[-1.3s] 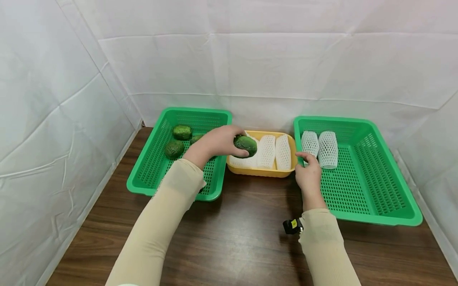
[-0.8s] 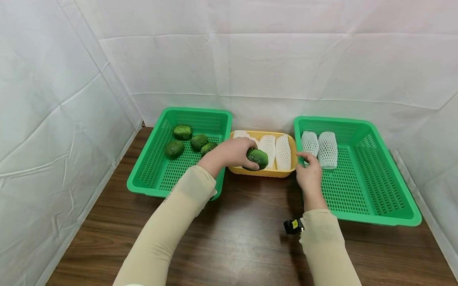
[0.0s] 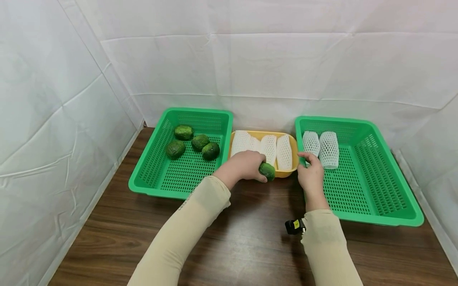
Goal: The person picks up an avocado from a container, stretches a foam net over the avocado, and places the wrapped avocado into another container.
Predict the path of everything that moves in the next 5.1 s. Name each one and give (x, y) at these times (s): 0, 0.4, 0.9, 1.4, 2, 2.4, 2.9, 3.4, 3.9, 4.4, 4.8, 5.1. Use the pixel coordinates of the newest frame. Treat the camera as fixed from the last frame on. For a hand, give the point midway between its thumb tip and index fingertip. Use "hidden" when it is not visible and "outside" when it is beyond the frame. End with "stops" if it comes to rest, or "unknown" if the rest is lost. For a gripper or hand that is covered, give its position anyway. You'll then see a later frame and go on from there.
green avocado: (266, 171) (268, 178) (267, 184) (268, 189) (266, 190) (265, 191) (260, 191) stops
left hand: (265, 174) (268, 179) (266, 185) (267, 189) (266, 187) (266, 187) (264, 176) (235, 149) (234, 149) (238, 152) stops
right hand: (299, 159) (299, 159) (299, 158) (299, 158) (299, 158) (299, 158) (300, 158) (300, 158) (299, 158) (279, 152) stops

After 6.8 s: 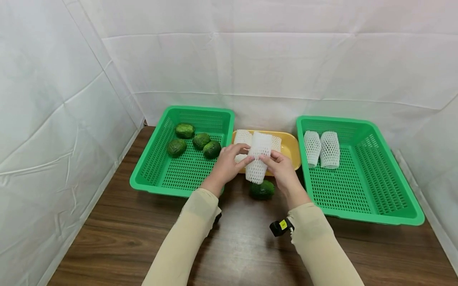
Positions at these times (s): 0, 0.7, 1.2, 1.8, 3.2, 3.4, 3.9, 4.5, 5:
green avocado: (262, 190) (262, 190) (262, 190) (261, 189) (266, 131) (265, 132) (258, 137) (251, 144) (262, 134)
white foam net sleeve: (258, 157) (260, 157) (253, 152) (250, 150) (249, 152) (248, 153) (247, 154) (243, 155) (252, 146)
right hand: (260, 152) (270, 152) (268, 157) (260, 184) (275, 128) (273, 129) (265, 133) (257, 141) (269, 129)

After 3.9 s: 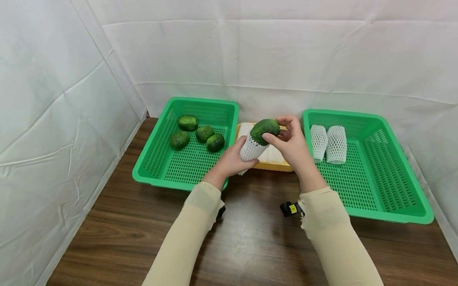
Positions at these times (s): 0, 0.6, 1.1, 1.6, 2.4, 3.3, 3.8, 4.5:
green avocado: (264, 132) (257, 138) (268, 128) (257, 136) (253, 140) (249, 143) stops
left hand: (257, 148) (257, 148) (257, 146) (256, 145) (253, 143) (254, 141) (254, 141) (244, 134)
right hand: (271, 127) (262, 136) (275, 123) (266, 129) (260, 138) (257, 140) (258, 140) (251, 140)

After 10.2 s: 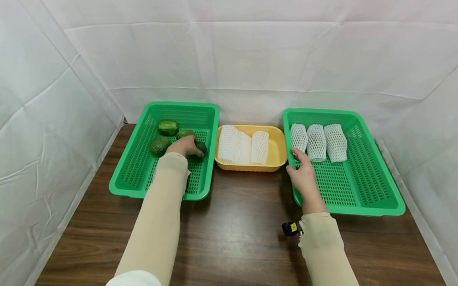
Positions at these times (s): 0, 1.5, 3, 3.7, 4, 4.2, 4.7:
green avocado: hidden (219, 131) (250, 164) (250, 177) (249, 182) (250, 184) (251, 186)

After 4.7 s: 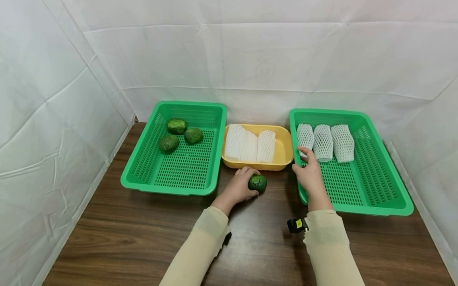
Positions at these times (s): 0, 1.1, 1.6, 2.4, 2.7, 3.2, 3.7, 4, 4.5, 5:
white foam net sleeve: (266, 146) (266, 146) (265, 145) (268, 138) (263, 133) (255, 140) (252, 146) (252, 149) (251, 151) (247, 157)
left hand: (260, 182) (261, 174) (237, 157) (235, 158) (236, 157) (245, 143) (233, 144) (245, 151) (245, 153) (249, 157)
right hand: (297, 154) (293, 147) (265, 144) (275, 135) (275, 134) (265, 143) (277, 140) (265, 142) (264, 149) (256, 154)

